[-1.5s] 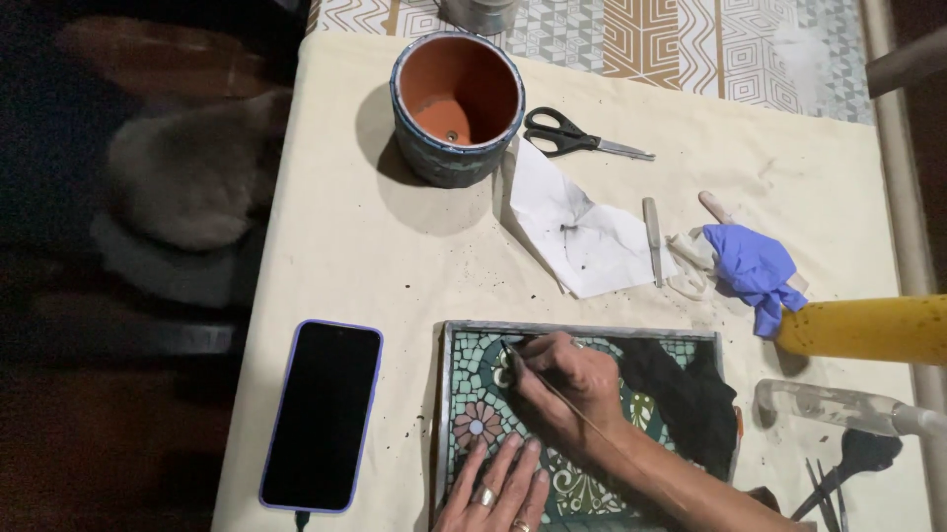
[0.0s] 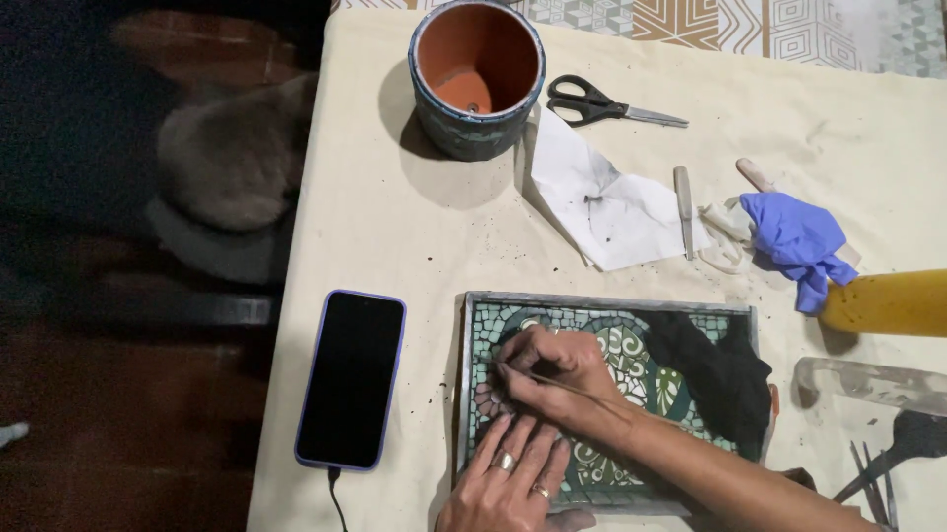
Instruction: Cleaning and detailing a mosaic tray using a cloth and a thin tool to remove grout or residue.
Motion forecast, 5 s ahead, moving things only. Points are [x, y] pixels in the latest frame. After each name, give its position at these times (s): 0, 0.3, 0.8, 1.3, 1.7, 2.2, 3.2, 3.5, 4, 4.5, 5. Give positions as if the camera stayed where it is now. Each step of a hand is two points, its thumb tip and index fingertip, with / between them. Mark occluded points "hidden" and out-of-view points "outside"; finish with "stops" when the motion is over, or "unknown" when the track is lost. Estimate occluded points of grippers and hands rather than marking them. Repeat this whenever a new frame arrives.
thin wooden stick tool: [592, 396] [592, 394] [606, 398] [619, 398] [847, 385] [707, 283] [698, 283] stops
black cloth: [719, 372] [719, 372] [719, 372] [719, 372] [719, 372] [719, 372] [542, 424] [507, 401] [497, 372] [494, 329] [502, 366]
left hand: [595, 506]/[560, 447] [593, 508]/[558, 445] [592, 508]/[558, 443] [595, 514]/[559, 443] [588, 521]/[566, 441] outside/[558, 459] [463, 450]/[438, 396] [462, 445]/[437, 391] [462, 454]/[435, 399] [461, 456]/[426, 403] [460, 454]/[427, 403]
right hand: [503, 383]/[523, 389] [506, 382]/[529, 388] [513, 395]/[545, 404] [520, 390]/[540, 401] [707, 374]/[764, 298] [738, 305]/[774, 299] [560, 466]/[548, 453] [498, 465]/[486, 450] [492, 418]/[478, 406] [490, 364]/[483, 341] [489, 441]/[479, 425]

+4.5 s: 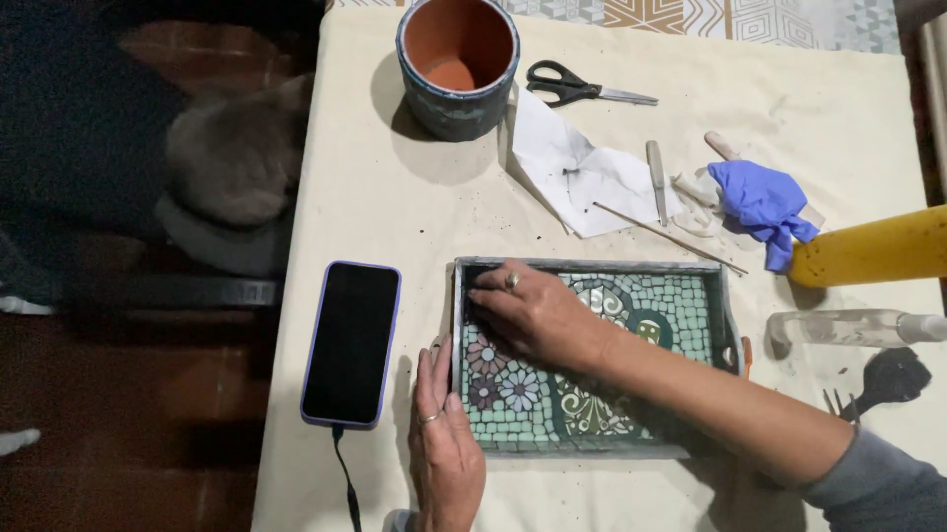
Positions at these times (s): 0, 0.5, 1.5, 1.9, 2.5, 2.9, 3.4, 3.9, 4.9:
black cloth: [482, 284] [491, 318] [488, 297] [499, 303] [501, 286] [566, 290] [647, 295] [554, 300] [687, 308]
left hand: [456, 400]/[421, 350] [455, 398]/[422, 349] [459, 397]/[430, 349] [460, 399]/[429, 349] [455, 398]/[428, 352] [463, 405]/[440, 356] [445, 405]/[415, 361] [437, 410]/[408, 365] [436, 409]/[420, 355]
right hand: [480, 317]/[472, 295] [482, 386]/[472, 371] [487, 357]/[475, 317] [487, 355]/[472, 313] [488, 329]/[471, 282] [552, 327]/[541, 302] [638, 330]/[630, 294] [520, 333]/[503, 292] [676, 340]/[700, 294]

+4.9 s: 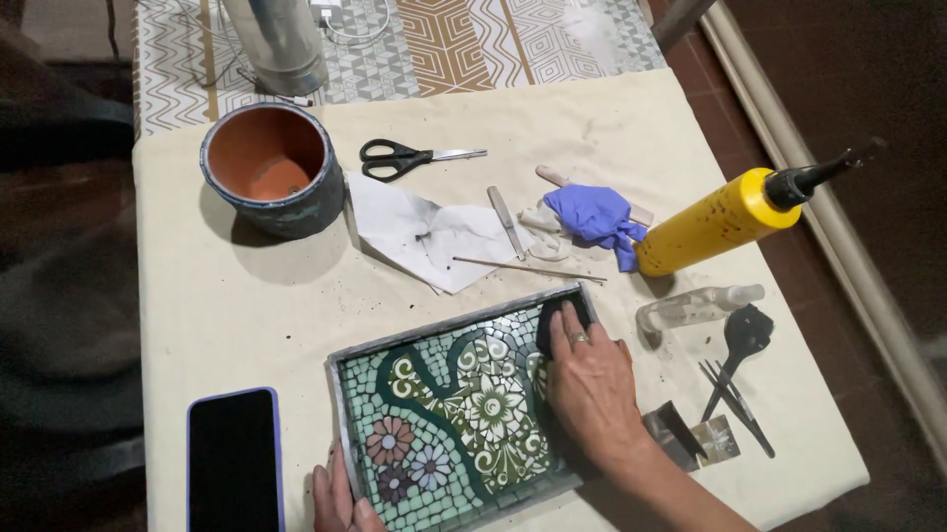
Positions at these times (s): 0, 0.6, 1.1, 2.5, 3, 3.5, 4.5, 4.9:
black cloth: [559, 325] [535, 335] [418, 402] [413, 379] [506, 385] [473, 422] [469, 408] [475, 409]
left hand: [366, 503]/[335, 452] [372, 503]/[349, 450] [366, 501]/[336, 457] [363, 505]/[324, 472] [383, 508]/[332, 475] [452, 475]/[440, 438] [367, 486]/[346, 458] [362, 487]/[342, 458]
right hand: [557, 358]/[564, 310] [559, 379]/[533, 327] [445, 449]/[395, 411] [439, 434]/[391, 382] [531, 373]/[505, 340] [522, 390]/[516, 342] outside [442, 525]/[414, 527]

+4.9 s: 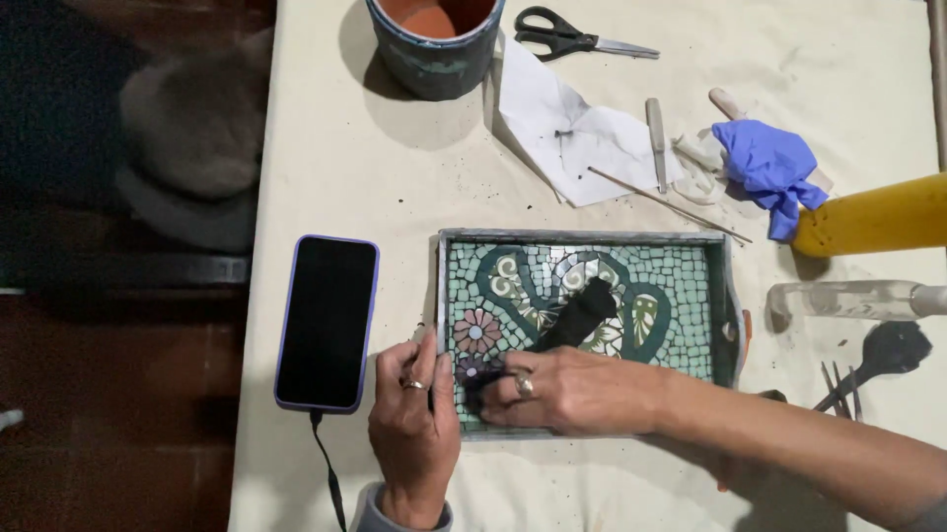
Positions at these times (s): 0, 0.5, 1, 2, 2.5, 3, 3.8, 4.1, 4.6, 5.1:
thin wooden stick tool: [669, 204] [669, 204] [669, 204] [669, 204] [673, 203] [802, 291] [581, 452] [577, 448] stops
black cloth: [567, 328] [595, 268] [637, 303] [609, 299] [654, 344] stops
right hand: [520, 424]/[491, 416] [581, 315]/[541, 291] [670, 402]/[636, 421] [517, 351]/[502, 323] [704, 218]/[718, 226] [748, 268]/[762, 265] [550, 422]/[576, 444] [546, 418]/[571, 438] stops

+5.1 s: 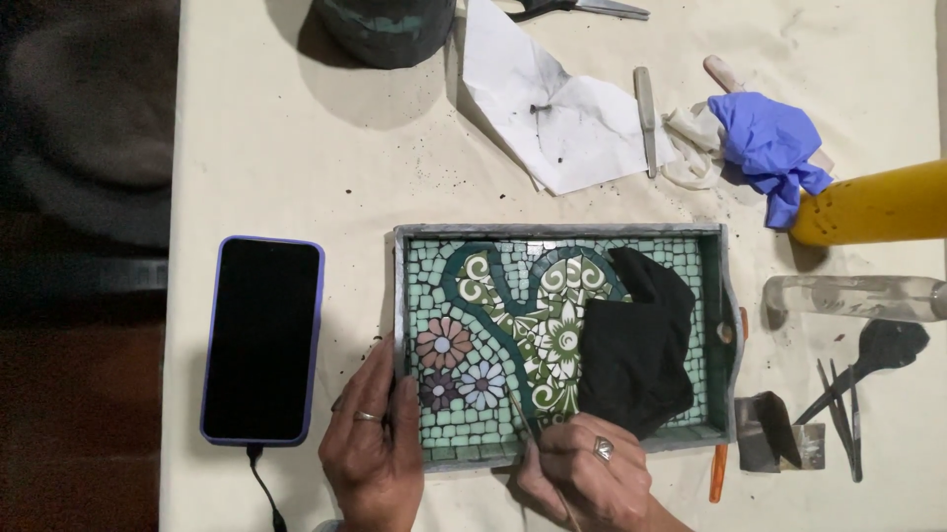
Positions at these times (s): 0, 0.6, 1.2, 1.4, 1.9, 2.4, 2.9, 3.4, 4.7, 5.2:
thin wooden stick tool: [552, 476] [553, 477] [554, 477] [554, 477] [559, 475] [565, 474] [566, 474] [569, 474] stops
right hand: [518, 449]/[541, 471] [521, 449]/[550, 472] [518, 445]/[550, 466] [518, 451]/[550, 472] [517, 444]/[555, 469] [514, 448]/[552, 469] [519, 445]/[557, 468] [522, 441]/[563, 466] stops

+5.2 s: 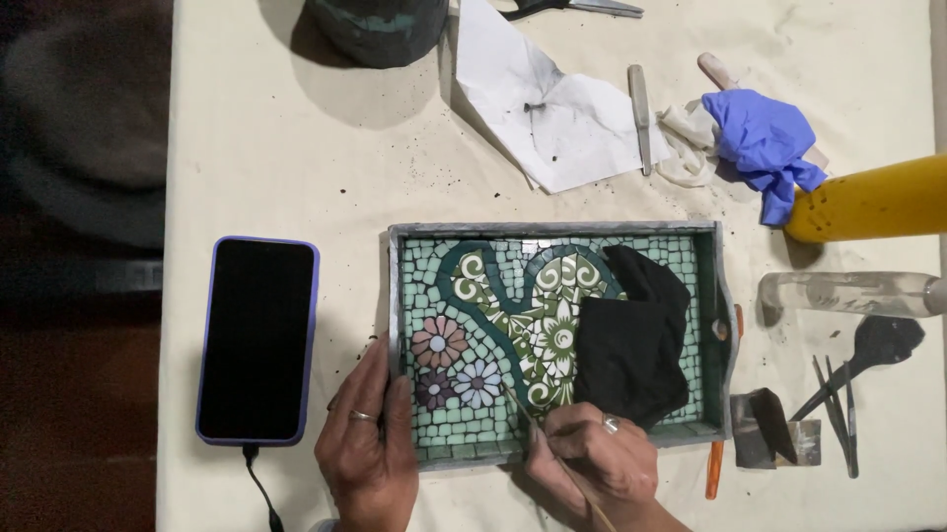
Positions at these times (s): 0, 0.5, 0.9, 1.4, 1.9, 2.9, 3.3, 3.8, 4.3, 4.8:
thin wooden stick tool: [570, 473] [572, 468] [578, 471] [578, 471] [583, 471] [590, 469] [588, 469] [565, 476] stops
right hand: [525, 432]/[563, 464] [535, 442]/[572, 465] [526, 440]/[572, 465] [532, 437]/[574, 465] [537, 445]/[582, 465] [537, 436]/[571, 456] [534, 436]/[575, 455] [511, 447]/[557, 465] [510, 452]/[551, 468] [525, 453]/[572, 476]

